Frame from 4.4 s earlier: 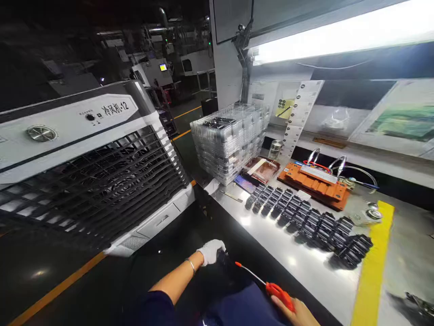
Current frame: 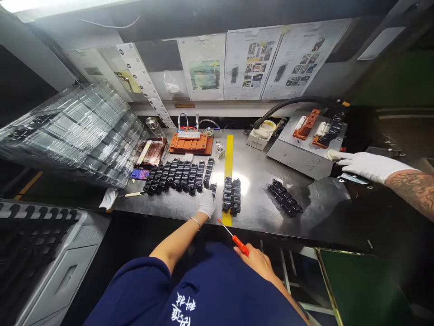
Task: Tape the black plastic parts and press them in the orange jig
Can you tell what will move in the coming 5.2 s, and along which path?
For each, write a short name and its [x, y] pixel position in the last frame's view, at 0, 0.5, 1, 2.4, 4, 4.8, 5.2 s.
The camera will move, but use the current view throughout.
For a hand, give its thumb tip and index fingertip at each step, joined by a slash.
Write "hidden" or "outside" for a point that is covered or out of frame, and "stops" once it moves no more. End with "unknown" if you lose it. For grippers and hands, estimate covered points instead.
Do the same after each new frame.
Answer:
red air blow gun: [239, 244] [209, 254] hidden [150, 263] hidden [218, 243] [187, 246]
black plastic part: [212, 191] [159, 245] [112, 261] [117, 249] [218, 191] [217, 195] [217, 195]
black plastic part: [208, 172] [208, 172] [208, 172] [208, 172] [208, 172] [203, 199] [156, 234]
left hand: [214, 199]/[211, 190] [166, 234]/[168, 232] [125, 242]/[131, 246] [124, 235]/[124, 238] [218, 179]/[217, 175] [200, 213]/[196, 203] [152, 238]/[153, 234]
right hand: [237, 246]/[243, 254] [204, 260]/[210, 264] unknown

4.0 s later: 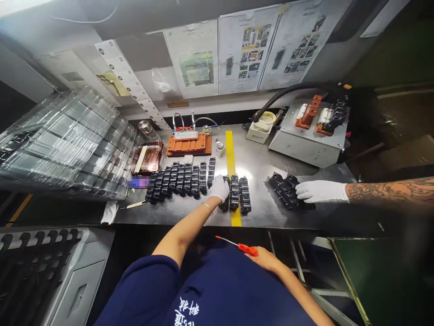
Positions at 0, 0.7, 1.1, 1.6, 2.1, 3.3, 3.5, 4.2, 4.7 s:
red air blow gun: hidden [232, 247] [201, 255] [150, 266] [155, 261] [160, 252] [166, 254] [237, 253] [252, 246]
black plastic part: [211, 171] [210, 200] [168, 243] [145, 255] [137, 257] [145, 255] [151, 244] [202, 211] [235, 190]
black plastic part: [203, 177] [203, 177] [203, 177] [203, 177] [203, 177] [203, 177] [203, 177] [203, 177] [225, 181]
left hand: [224, 179]/[221, 176] [209, 217]/[203, 207] [162, 251]/[163, 245] [127, 257]/[132, 257] [117, 257]/[125, 256] [130, 259]/[133, 252] [138, 261]/[139, 252] unknown

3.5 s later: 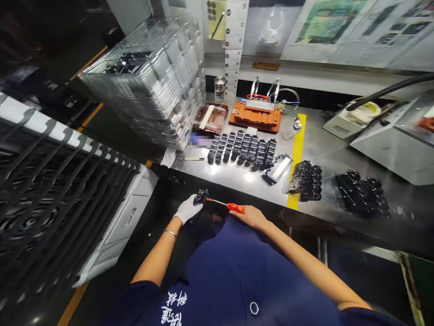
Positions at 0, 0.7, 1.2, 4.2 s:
red air blow gun: [235, 208] [305, 232] [320, 231] [226, 210]
black plastic part: [201, 197] [255, 186] [295, 177] [295, 177]
black plastic part: [278, 169] [278, 169] [290, 165] [191, 206]
right hand: [229, 211]/[239, 217] [300, 233]/[302, 243] [316, 234]/[318, 243] [221, 217]/[231, 220]

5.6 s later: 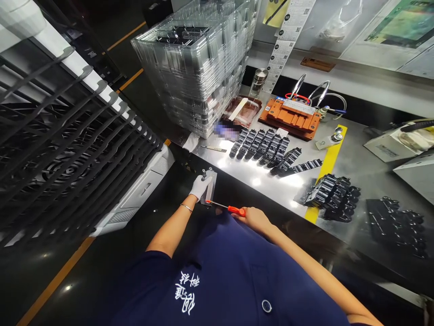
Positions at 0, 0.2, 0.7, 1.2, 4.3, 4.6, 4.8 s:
red air blow gun: [236, 211] [239, 208] [249, 203] [300, 234] [249, 209] [241, 213] [238, 214]
black plastic part: [209, 187] [209, 188] [213, 196] [283, 187] [320, 186] stops
black plastic part: [286, 161] [286, 161] [286, 161] [286, 161] [209, 189] stops
left hand: [211, 178]/[208, 180] [212, 180]/[209, 181] [219, 191]/[216, 188] [286, 193]/[283, 189] [210, 196]/[212, 189] unknown
right hand: [232, 214]/[242, 219] [234, 209]/[243, 215] [244, 205]/[252, 211] [296, 233]/[296, 240] [244, 213]/[250, 219] [236, 217]/[242, 221] [233, 218]/[240, 222]

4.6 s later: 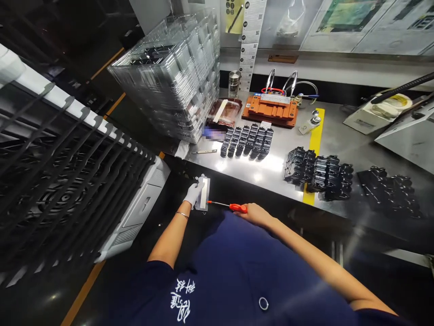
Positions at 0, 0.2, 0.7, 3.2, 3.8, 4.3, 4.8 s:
red air blow gun: [238, 208] [236, 210] [239, 201] [232, 199] [228, 197] [233, 199] [227, 206]
black plastic part: [206, 192] [206, 192] [206, 195] [287, 163] stops
black plastic part: [266, 144] [266, 144] [266, 144] [193, 193] [193, 197] [198, 191] [201, 190]
right hand: [234, 213]/[241, 217] [231, 215]/[239, 217] [234, 206]/[242, 209] [229, 206]/[239, 209] [224, 203]/[233, 207] [228, 204]/[236, 208] [224, 211]/[233, 213]

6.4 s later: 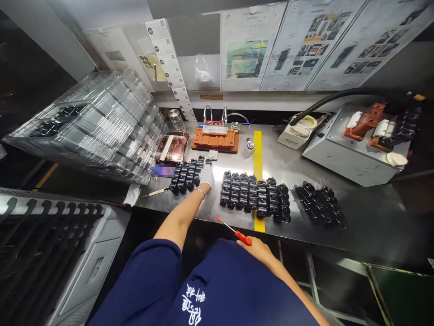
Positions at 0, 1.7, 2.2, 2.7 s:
red air blow gun: [243, 238] [162, 262] [162, 265] [168, 249]
black plastic part: [207, 168] [132, 251] [136, 243] [140, 252]
left hand: [214, 173]/[212, 170] [124, 247]/[132, 249] [135, 241]/[132, 238] [137, 246]/[140, 245]
right hand: [238, 241]/[244, 248] [155, 272]/[168, 274] [157, 273]/[170, 272] [160, 256]/[174, 256]

